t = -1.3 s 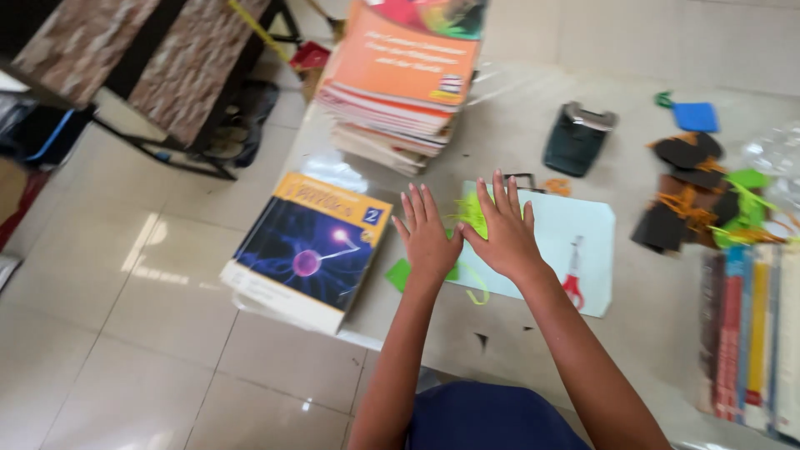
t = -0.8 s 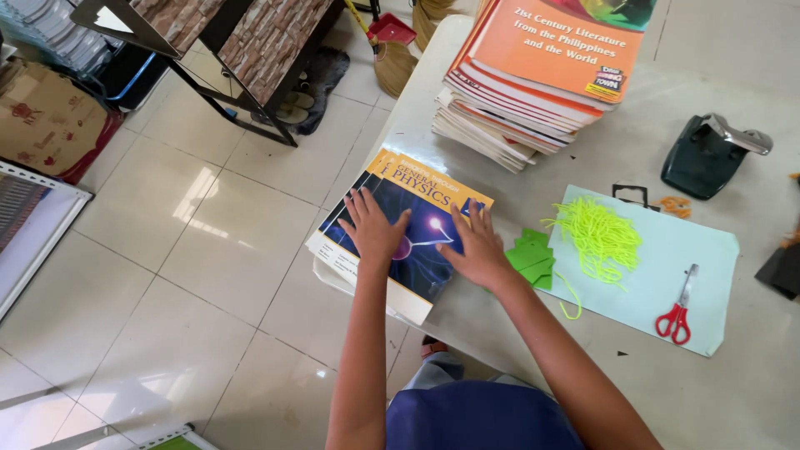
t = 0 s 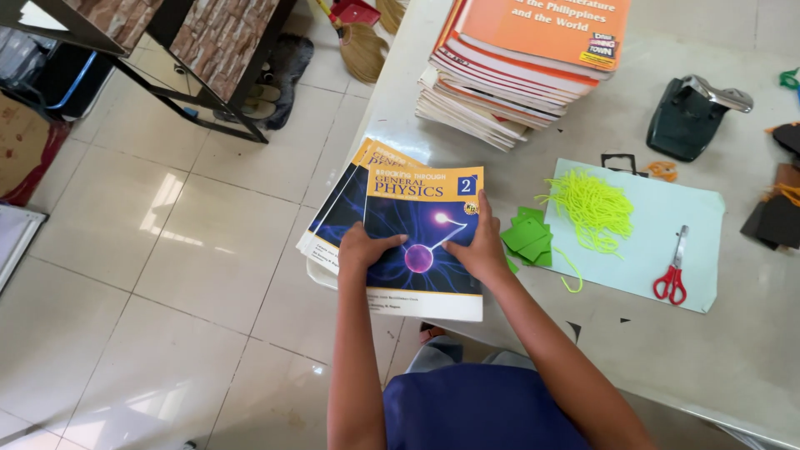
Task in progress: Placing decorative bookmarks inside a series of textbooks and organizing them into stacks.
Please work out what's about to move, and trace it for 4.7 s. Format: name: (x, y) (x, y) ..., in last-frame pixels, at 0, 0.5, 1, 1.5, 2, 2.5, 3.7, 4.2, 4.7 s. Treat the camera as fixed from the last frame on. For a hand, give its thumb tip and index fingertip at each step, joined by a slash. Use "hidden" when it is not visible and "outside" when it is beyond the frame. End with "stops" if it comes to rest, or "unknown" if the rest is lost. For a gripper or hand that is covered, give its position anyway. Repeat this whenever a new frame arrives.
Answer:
General Physics 2 textbook: (425, 244) (527, 258) (667, 294) (687, 310) (689, 316) stops
black bookmark with orange yarn: (778, 222) (778, 222) (778, 222) (778, 222) (778, 222) (781, 234) (738, 281) (727, 290) (779, 294)
left hand: (404, 241)/(371, 235) (490, 247)/(469, 235) (611, 285)/(584, 270) (620, 295)/(594, 282) (766, 262)/(742, 242) (765, 249)/(749, 219) (750, 253)/(740, 247) (731, 267)/(730, 261) (736, 313)/(714, 252)
right hand: (445, 251)/(487, 192) (563, 251)/(602, 211) (708, 292)/(757, 258) (726, 309)/(774, 270) (772, 266)/outside (779, 251)/outside (760, 257)/(751, 255) (754, 266)/(750, 266) (787, 292)/outside

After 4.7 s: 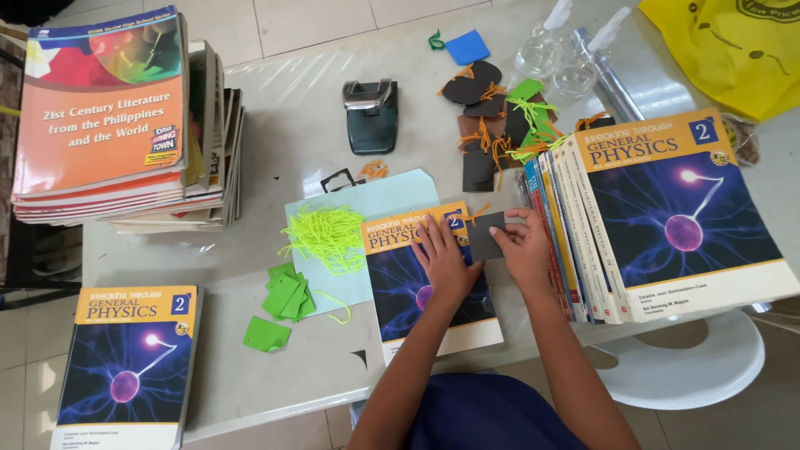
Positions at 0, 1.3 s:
General Physics 2 textbook: (431, 284) (390, 299)
black bookmark with orange yarn: (486, 236) (395, 238)
left hand: (483, 260)/(441, 219) (287, 307)/(287, 288)
right hand: (493, 230)/(507, 213) (404, 245)/(399, 219)

